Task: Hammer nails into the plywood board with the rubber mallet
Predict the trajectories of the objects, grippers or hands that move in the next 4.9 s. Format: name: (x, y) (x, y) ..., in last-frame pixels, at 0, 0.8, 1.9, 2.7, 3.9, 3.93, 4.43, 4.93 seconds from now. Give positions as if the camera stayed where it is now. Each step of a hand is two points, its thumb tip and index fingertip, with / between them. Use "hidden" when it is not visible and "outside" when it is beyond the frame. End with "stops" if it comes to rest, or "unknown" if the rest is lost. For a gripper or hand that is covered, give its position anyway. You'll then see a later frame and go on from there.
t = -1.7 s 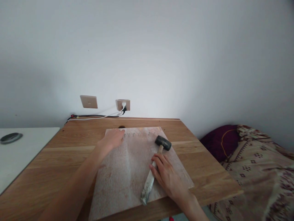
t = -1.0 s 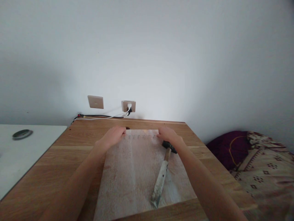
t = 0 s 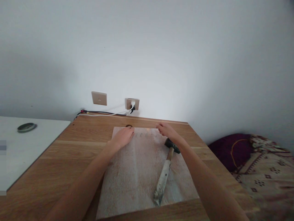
plywood board: (146, 168) (146, 168) (146, 168) (146, 168) (133, 164) (131, 164) (94, 163) (113, 168)
bunch of small metal nails: hidden hidden (128, 127) hidden (128, 149) stops
left hand: (133, 133)/(133, 135) (138, 134)/(137, 135) (130, 128)/(131, 117) (150, 143)/(145, 145) (108, 175)/(111, 170) (103, 174)/(107, 170) (45, 175)/(45, 168) unknown
right hand: (153, 130)/(154, 127) (156, 123)/(153, 128) (141, 134)/(141, 137) (148, 127)/(144, 123) (173, 181)/(171, 172) (170, 182)/(168, 172) (134, 192)/(130, 176) (156, 185)/(152, 178)

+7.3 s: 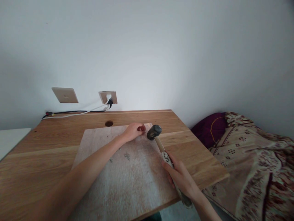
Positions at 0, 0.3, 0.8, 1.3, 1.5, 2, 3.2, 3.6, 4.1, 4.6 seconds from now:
rubber mallet with white handle: (166, 158) (162, 150) (162, 153) (165, 154) (164, 155) (162, 153) (156, 150) (157, 151) (154, 151) (148, 152)
left hand: (143, 132)/(145, 132) (143, 133)/(146, 128) (121, 146)/(125, 145) (117, 149)/(121, 151) (120, 147)/(123, 149) (137, 132)/(138, 132) (125, 157)/(131, 158) (128, 146)/(133, 147) (130, 134)/(133, 135) (129, 134)/(131, 128)
right hand: (162, 161)/(160, 152) (159, 153)/(155, 146) (159, 155)/(157, 146) (160, 157)/(160, 148) (160, 158)/(159, 150) (158, 157)/(156, 149) (152, 154)/(151, 145) (153, 155)/(152, 146) (151, 155)/(149, 146) (146, 156)/(142, 145)

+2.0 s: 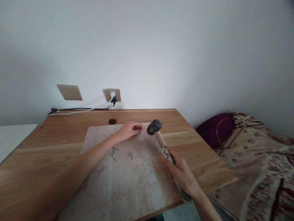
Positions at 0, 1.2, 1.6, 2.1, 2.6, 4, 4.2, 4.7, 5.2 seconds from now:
rubber mallet with white handle: (166, 153) (160, 150) (161, 151) (158, 151) (152, 152) hidden (148, 151) (147, 152) (149, 154)
left hand: (141, 131)/(142, 131) (128, 156)/(134, 157) (131, 145)/(136, 145) (133, 133)/(136, 134) (132, 133)/(134, 127) (128, 133)/(129, 133) (128, 133)/(130, 129) (116, 152)/(115, 151) (118, 133)/(120, 136)
right hand: (162, 157)/(159, 148) (156, 154)/(155, 145) (157, 155)/(156, 146) (154, 155)/(152, 145) (150, 155)/(145, 144) unknown

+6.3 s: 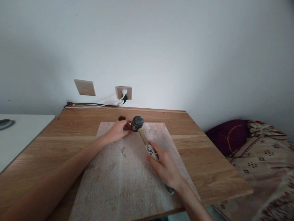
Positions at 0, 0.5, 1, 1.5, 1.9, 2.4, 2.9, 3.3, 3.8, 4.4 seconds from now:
left hand: (132, 131)/(134, 126) (124, 148)/(122, 149) (122, 131)/(124, 134) (124, 131)/(126, 134) (127, 131)/(129, 132) (125, 131)/(128, 127) (121, 157)/(120, 157) (119, 134)/(119, 137) (119, 133)/(119, 137) (123, 131)/(123, 132)

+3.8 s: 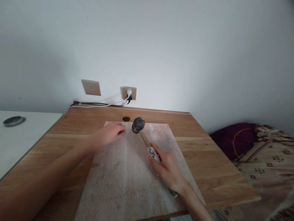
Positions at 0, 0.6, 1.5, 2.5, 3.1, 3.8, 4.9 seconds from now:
rubber mallet with white handle: (152, 152) (149, 152) (144, 150) (149, 151) (148, 151) (142, 148) (160, 170)
left hand: (123, 132)/(123, 136) (127, 131)/(127, 132) (114, 143)/(115, 142) (116, 148)/(119, 150) (118, 132)/(121, 132) (121, 131)/(120, 129) (122, 133)/(123, 124)
right hand: (150, 156)/(147, 145) (147, 157)/(144, 144) (141, 156)/(137, 146) (145, 156)/(142, 145) (144, 157)/(143, 145) (138, 154)/(135, 143) (157, 167)/(153, 169)

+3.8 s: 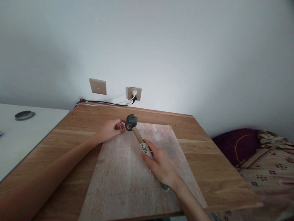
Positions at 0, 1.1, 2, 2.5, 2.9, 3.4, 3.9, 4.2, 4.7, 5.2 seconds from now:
rubber mallet with white handle: (145, 148) (162, 170) (173, 162) (173, 162) (173, 162) (173, 162) (151, 164) stops
plywood board: (141, 165) (141, 165) (162, 161) (196, 159) (176, 157) (132, 163) (136, 164) stops
left hand: (125, 130)/(124, 128) (126, 132)/(127, 123) (139, 158)/(140, 150) (186, 186)/(184, 170) (159, 170)/(159, 157) (107, 153)/(109, 147) (114, 128)/(116, 130) (120, 127)/(118, 129) (123, 128)/(122, 129) (125, 115)/(123, 122)
right hand: (142, 153)/(139, 142) (160, 166)/(156, 168) (206, 177)/(201, 165) (239, 180)/(233, 172) (220, 180)/(213, 171) (161, 174)/(155, 159) (151, 173)/(148, 163) (156, 127)/(157, 128) (157, 121)/(154, 125) (153, 117)/(151, 121)

